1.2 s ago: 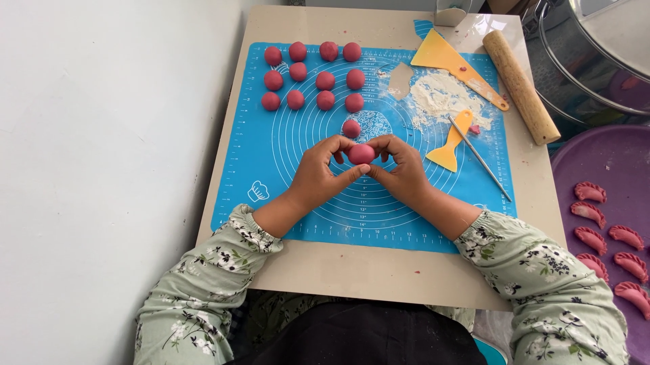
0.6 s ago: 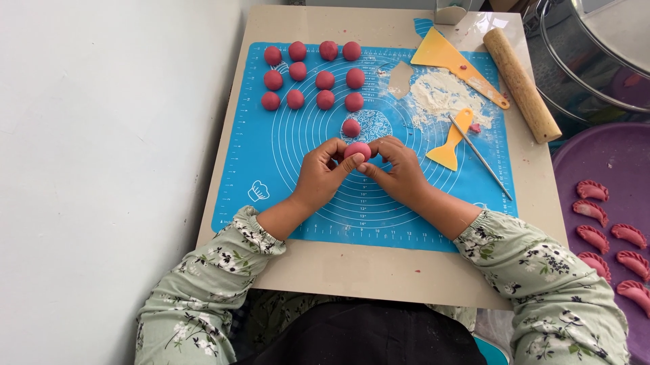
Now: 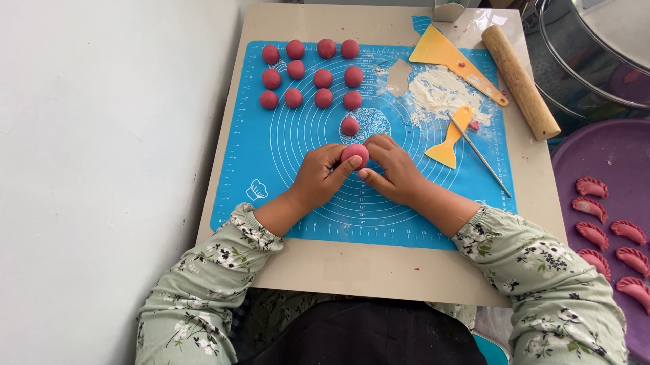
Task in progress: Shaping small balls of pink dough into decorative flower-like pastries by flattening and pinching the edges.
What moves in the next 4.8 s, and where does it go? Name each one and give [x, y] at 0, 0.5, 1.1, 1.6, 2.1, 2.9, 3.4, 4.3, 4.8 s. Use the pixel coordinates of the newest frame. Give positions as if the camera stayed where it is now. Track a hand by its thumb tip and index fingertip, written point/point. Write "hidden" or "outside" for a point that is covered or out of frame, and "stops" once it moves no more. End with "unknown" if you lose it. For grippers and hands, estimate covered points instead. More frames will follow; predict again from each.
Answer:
pink dough ball: [354, 155] [357, 168] [357, 170] [357, 165] [356, 159] [356, 166] [357, 167] [361, 159] [357, 150]
left hand: [360, 154]/[356, 169] [366, 169]/[347, 179] [367, 171]/[346, 178] [369, 172]/[347, 179] [363, 156]/[352, 172] [367, 166]/[349, 174] [359, 148]/[347, 170] [358, 157]/[358, 145] [356, 157]/[356, 147]
right hand: [358, 168]/[355, 160] [359, 178]/[354, 174] [355, 180]/[352, 174] [358, 173]/[355, 175] [354, 173]/[354, 173] [352, 176]/[359, 181] [356, 175]/[362, 180] [367, 147]/[364, 150] [357, 151]/[359, 144]

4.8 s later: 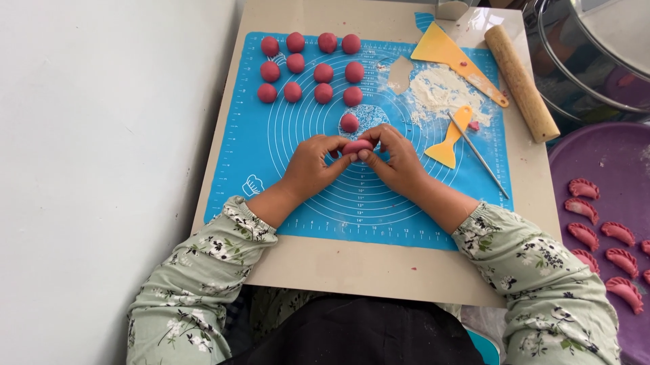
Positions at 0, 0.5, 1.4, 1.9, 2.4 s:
pink dough ball: [357, 148] [353, 147] [353, 144] [370, 182] [368, 183]
wooden rolling pin: [522, 84] [522, 84] [522, 84] [516, 79] [539, 72]
left hand: [357, 156]/[357, 146] [352, 153]/[353, 144] [362, 157]/[354, 135] [367, 187]/[376, 165] [372, 207]/[377, 156]
right hand: [357, 150]/[359, 142] [354, 157]/[354, 144] [362, 146]/[359, 148] [508, 65]/[531, 55] [537, 83]/[552, 71]

